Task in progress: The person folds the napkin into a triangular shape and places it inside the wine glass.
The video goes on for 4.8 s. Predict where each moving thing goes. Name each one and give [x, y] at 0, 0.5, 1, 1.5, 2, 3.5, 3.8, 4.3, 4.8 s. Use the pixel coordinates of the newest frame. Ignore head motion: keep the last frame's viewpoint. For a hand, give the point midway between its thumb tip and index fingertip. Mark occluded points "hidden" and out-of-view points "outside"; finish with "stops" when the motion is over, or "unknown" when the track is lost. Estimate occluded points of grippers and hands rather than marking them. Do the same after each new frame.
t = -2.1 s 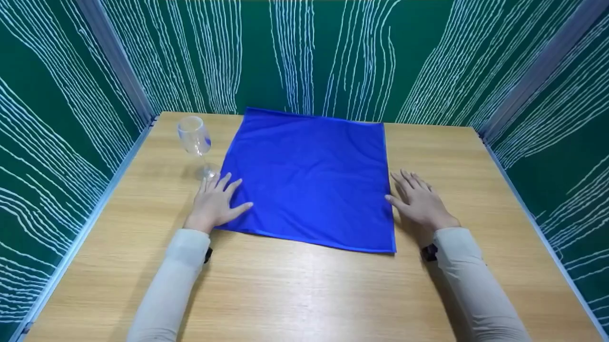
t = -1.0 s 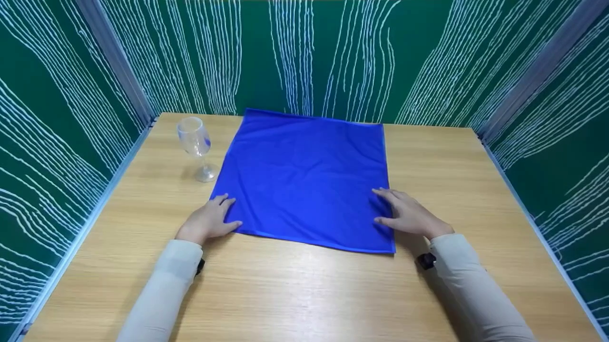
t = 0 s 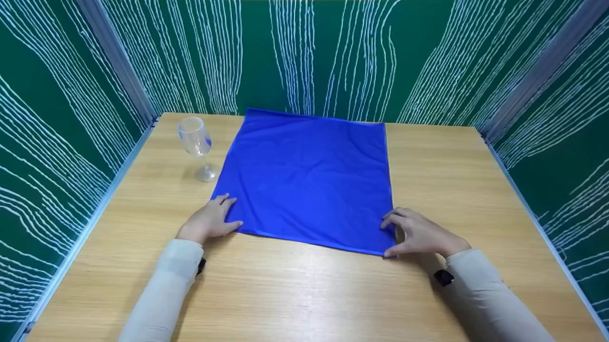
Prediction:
blue cloth napkin: [309, 179] [309, 179] [308, 178] [306, 175] [301, 173] [294, 170] stops
right hand: [396, 241] [404, 246] [399, 225] [387, 197] [374, 180] [331, 160] [326, 159] [321, 162] [345, 157]

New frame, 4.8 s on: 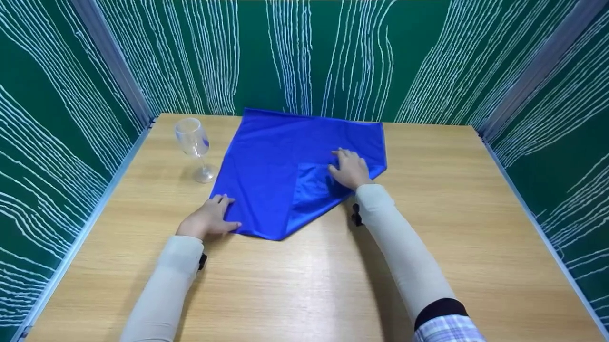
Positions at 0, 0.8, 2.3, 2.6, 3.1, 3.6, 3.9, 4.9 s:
blue cloth napkin: [293, 169] [294, 169] [308, 173] [310, 174] [314, 176] [318, 179] [318, 180] [321, 183]
left hand: [249, 208] [250, 208] [269, 191] stops
right hand: [343, 157] [368, 167] [383, 184] [385, 188] [388, 194] [389, 202] [393, 194] [394, 194]

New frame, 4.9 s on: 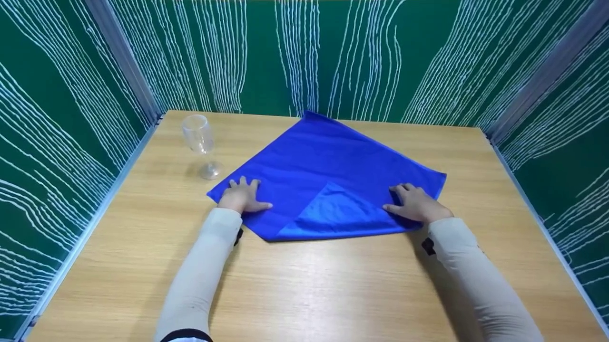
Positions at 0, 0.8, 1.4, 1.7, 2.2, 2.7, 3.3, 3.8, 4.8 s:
blue cloth napkin: [325, 182] [331, 188] [335, 192] [335, 193] [335, 193] [335, 193] [335, 192] stops
right hand: [399, 195] [403, 209] [405, 217] [403, 215] [376, 210] [359, 204] [360, 206] [358, 206] [362, 178]

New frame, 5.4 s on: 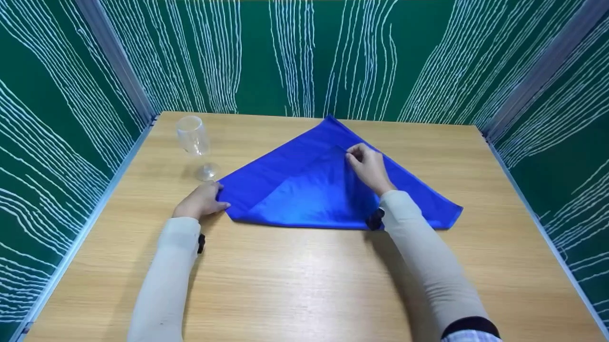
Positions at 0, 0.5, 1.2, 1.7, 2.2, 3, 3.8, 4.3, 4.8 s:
blue cloth napkin: [330, 183] [330, 182] [330, 182] [330, 183] [331, 182] [334, 187] [340, 199] [342, 206] [344, 208]
right hand: [359, 152] [358, 146] [359, 153] [365, 167] [375, 171] [381, 176] [388, 189] [391, 195] [392, 197]

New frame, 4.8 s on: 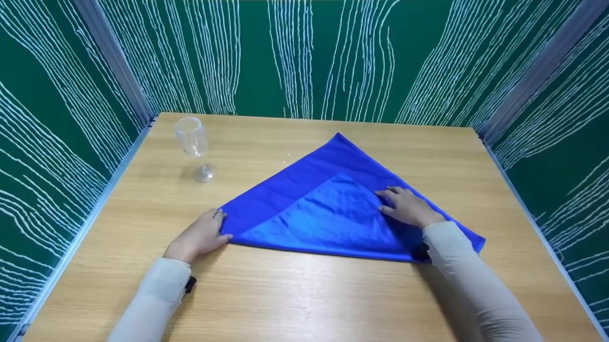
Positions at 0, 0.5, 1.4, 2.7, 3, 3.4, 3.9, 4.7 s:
right hand: [390, 198] [381, 191] [370, 186] [372, 156] [374, 152] [372, 160] [377, 157] [372, 168]

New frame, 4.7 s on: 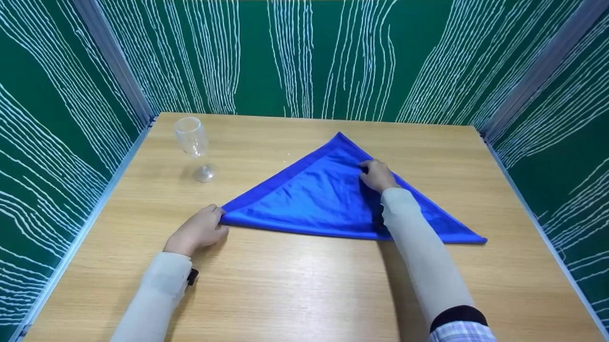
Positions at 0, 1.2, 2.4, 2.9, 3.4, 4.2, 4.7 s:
blue cloth napkin: [341, 199] [345, 214] [344, 211] stops
left hand: [238, 218] [237, 231] [234, 225] [235, 219] [233, 219] [259, 215] [301, 224]
right hand: [373, 167] [376, 180] [383, 166] [383, 161] [388, 164] [384, 170] [383, 176]

